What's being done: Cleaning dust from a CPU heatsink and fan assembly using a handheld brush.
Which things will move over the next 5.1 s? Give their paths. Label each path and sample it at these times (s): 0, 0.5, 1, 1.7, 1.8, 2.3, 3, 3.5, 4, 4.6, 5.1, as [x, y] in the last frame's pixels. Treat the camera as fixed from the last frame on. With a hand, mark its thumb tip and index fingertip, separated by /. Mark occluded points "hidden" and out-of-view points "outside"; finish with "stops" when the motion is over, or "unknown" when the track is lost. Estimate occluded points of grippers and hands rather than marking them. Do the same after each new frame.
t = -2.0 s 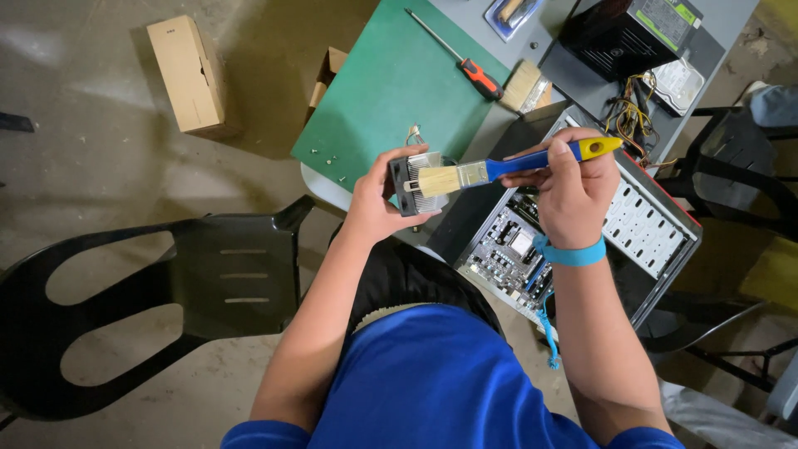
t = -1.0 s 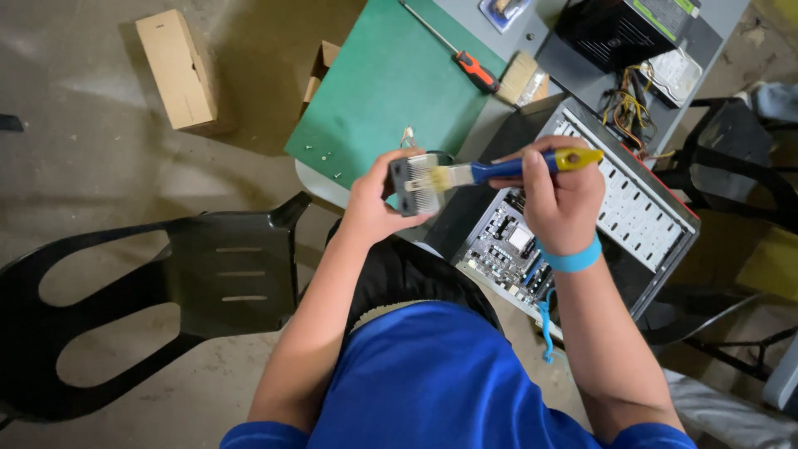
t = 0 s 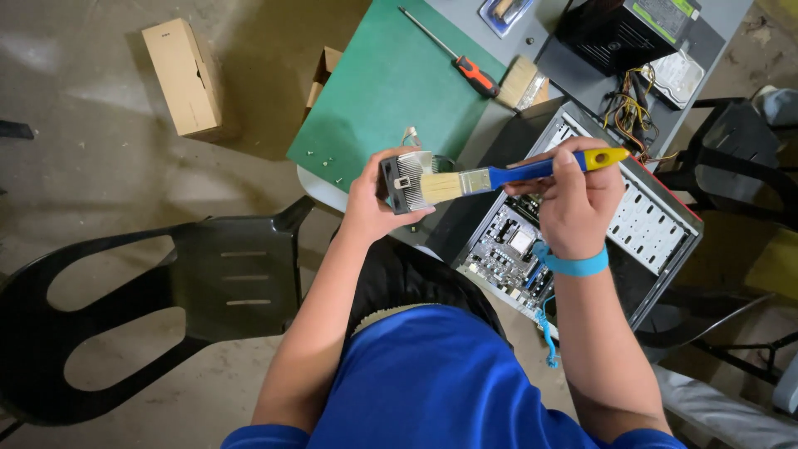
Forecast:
CPU heatsink and fan assembly: [409, 182] [415, 184] [414, 187] [408, 189] [410, 189] [412, 190] [411, 190] [413, 191] [415, 196] [426, 197] [430, 199]
blue and yellow handled brush: [519, 173] [493, 164] [499, 169] [521, 170] [518, 175] [503, 176] [525, 168] [507, 182] [497, 187] [507, 176] [507, 191]
left hand: [431, 210]/[406, 151] [437, 214]/[410, 155] [435, 213]/[407, 155] [432, 214]/[403, 158] [434, 214]/[406, 159] [435, 220]/[407, 161] [436, 216]/[408, 160] [435, 219]/[409, 161] [440, 220]/[413, 166] [446, 226]/[420, 166] [448, 227]/[429, 169]
right hand: [567, 156]/[560, 155] [535, 142]/[527, 142] [537, 151]/[531, 149] [570, 154]/[563, 154] [561, 156]/[556, 154] [542, 156]/[537, 153] [579, 148]/[569, 147] [541, 163]/[536, 164] [537, 164]/[538, 164] [549, 159]/[541, 157] [541, 182]/[534, 181]

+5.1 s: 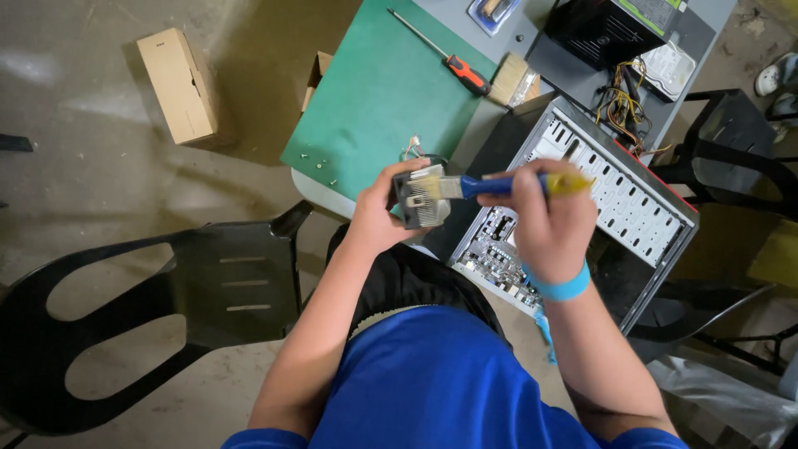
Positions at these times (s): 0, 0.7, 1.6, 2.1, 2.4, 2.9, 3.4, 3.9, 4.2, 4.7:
blue and yellow handled brush: [495, 186] [500, 173] [531, 175] [492, 192] [496, 179] [508, 181] [503, 186] [516, 193] [506, 211] [535, 191]
left hand: [440, 225]/[419, 167] [438, 222]/[411, 164] [438, 225]/[418, 169] [436, 223]/[414, 162] [442, 227]/[420, 167] [444, 229]/[420, 170] [449, 227]/[436, 174] [448, 222]/[425, 168] [444, 222]/[428, 167] [445, 221]/[421, 165]
right hand: [528, 175]/[522, 175] [548, 155]/[541, 151] [579, 157]/[575, 156] [505, 192]/[510, 179] [539, 153]/[535, 155] [546, 170]/[542, 168] [550, 168]/[542, 170] [552, 181]/[547, 179] [529, 211]/[531, 205] [588, 177]/[580, 175]

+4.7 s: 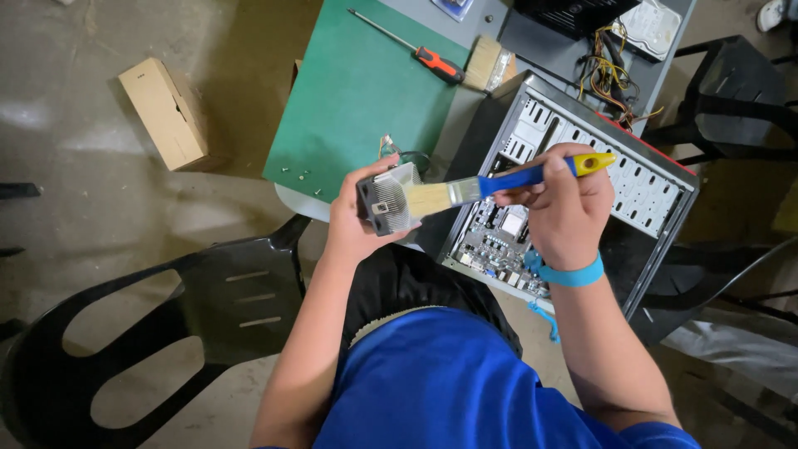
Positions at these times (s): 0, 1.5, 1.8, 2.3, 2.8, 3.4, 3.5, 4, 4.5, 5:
CPU heatsink and fan assembly: [389, 200] [395, 194] [393, 191] [403, 189] [398, 189] [399, 191] [401, 191] [398, 191] [387, 195] [391, 194]
blue and yellow handled brush: [505, 182] [479, 199] [501, 178] [468, 198] [488, 175] [488, 165] [480, 166] [469, 180] [480, 176] [468, 185]
left hand: [420, 223]/[386, 170] [412, 219]/[387, 162] [413, 216]/[388, 158] [420, 214]/[397, 158] [421, 216]/[391, 158] [423, 215]/[392, 157] [424, 217]/[393, 156] [422, 214]/[392, 160] [362, 185]/[376, 151] [370, 177]/[388, 156]
right hand: [556, 161]/[549, 160] [501, 187]/[503, 180] [542, 156]/[534, 157] [475, 196]/[479, 186] [530, 150]/[526, 151] [527, 140]/[524, 139] [518, 143]/[512, 141] [504, 158]/[496, 160] [504, 171]/[516, 145] [477, 180]/[474, 170]

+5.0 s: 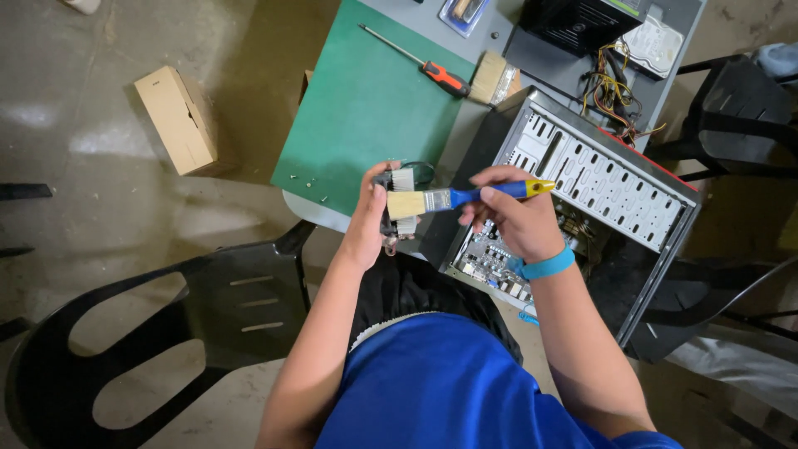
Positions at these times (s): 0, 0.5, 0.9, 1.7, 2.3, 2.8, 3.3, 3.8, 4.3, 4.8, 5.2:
blue and yellow handled brush: [471, 196] [485, 206] [486, 203] [483, 204] [490, 212] [509, 206] [480, 207] [480, 209] [480, 216] [477, 226] [480, 228]
left hand: [377, 187]/[395, 166] [383, 190]/[404, 175] [385, 192]/[404, 175] [386, 199]/[398, 180] [391, 202]/[398, 180] [385, 196]/[403, 180] [372, 191]/[400, 169] [376, 187]/[401, 171] [373, 190]/[397, 173] [378, 195]/[399, 177] [373, 191]/[394, 176]
right hand: [481, 192]/[477, 182] [491, 196]/[486, 208] [492, 196]/[485, 209] [483, 195]/[479, 211] [488, 203]/[486, 221] [515, 194]/[507, 213] [480, 198]/[477, 216] [486, 199]/[483, 212] [481, 205]/[477, 225] [476, 218]/[472, 234] [480, 218]/[474, 237]

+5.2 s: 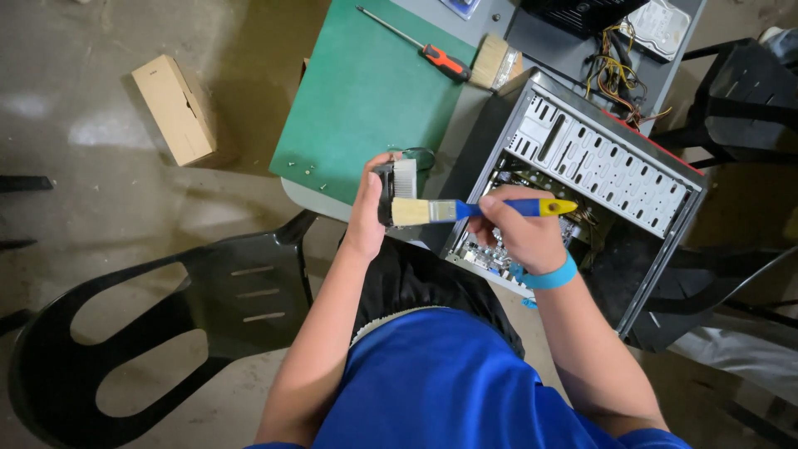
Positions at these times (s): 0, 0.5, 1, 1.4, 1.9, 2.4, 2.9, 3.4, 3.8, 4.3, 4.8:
blue and yellow handled brush: [481, 210] [488, 205] [488, 211] [490, 203] [480, 210] [488, 204] [482, 215] [494, 209] [486, 218] [499, 226] [498, 225]
left hand: [372, 174]/[394, 159] [378, 176]/[399, 161] [386, 180]/[406, 168] [377, 179]/[400, 162] [390, 179]/[408, 166] [383, 176]/[401, 160] [392, 179]/[407, 161] [386, 177]/[404, 158] [387, 182]/[398, 160] [391, 182]/[403, 156] [395, 184]/[407, 157]
right hand: [481, 199]/[475, 218] [485, 192]/[482, 214] [488, 201]/[482, 220] [487, 192]/[481, 214] [481, 197]/[476, 217] [486, 191]/[482, 210] [477, 202]/[472, 222] [493, 200]/[486, 217] [480, 212]/[481, 220] [495, 221]/[496, 233] [496, 217]/[489, 234]

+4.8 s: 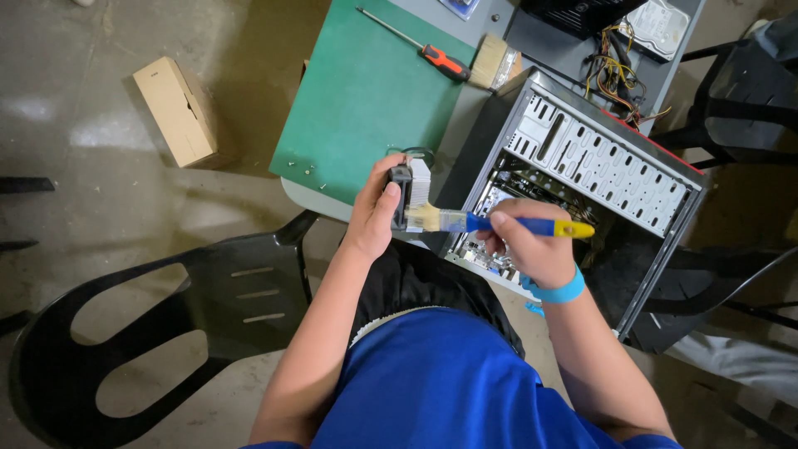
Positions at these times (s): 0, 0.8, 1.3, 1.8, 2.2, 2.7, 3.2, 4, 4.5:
CPU heatsink and fan assembly: [409, 196] [421, 219] [420, 206] [417, 202] [418, 205] [424, 200] [409, 198] [404, 191] [405, 194]
blue and yellow handled brush: [496, 223] [587, 205] [530, 237] [513, 230] [514, 225] [514, 241] [504, 211] [489, 214] [497, 216]
left hand: [393, 183]/[406, 157] [398, 211]/[423, 182] [398, 193]/[415, 164] [399, 187]/[411, 161] [403, 189]/[412, 165] [414, 189]/[418, 163] [394, 177]/[407, 163] [384, 176]/[402, 159] [385, 178]/[404, 160]
right hand: [494, 215]/[488, 232] [606, 199]/[590, 207] [537, 229]/[525, 233] [512, 217]/[506, 236] [512, 214]/[505, 236] [497, 229]/[497, 240] [504, 202]/[496, 219] [486, 201]/[479, 223] [495, 202]/[488, 223]

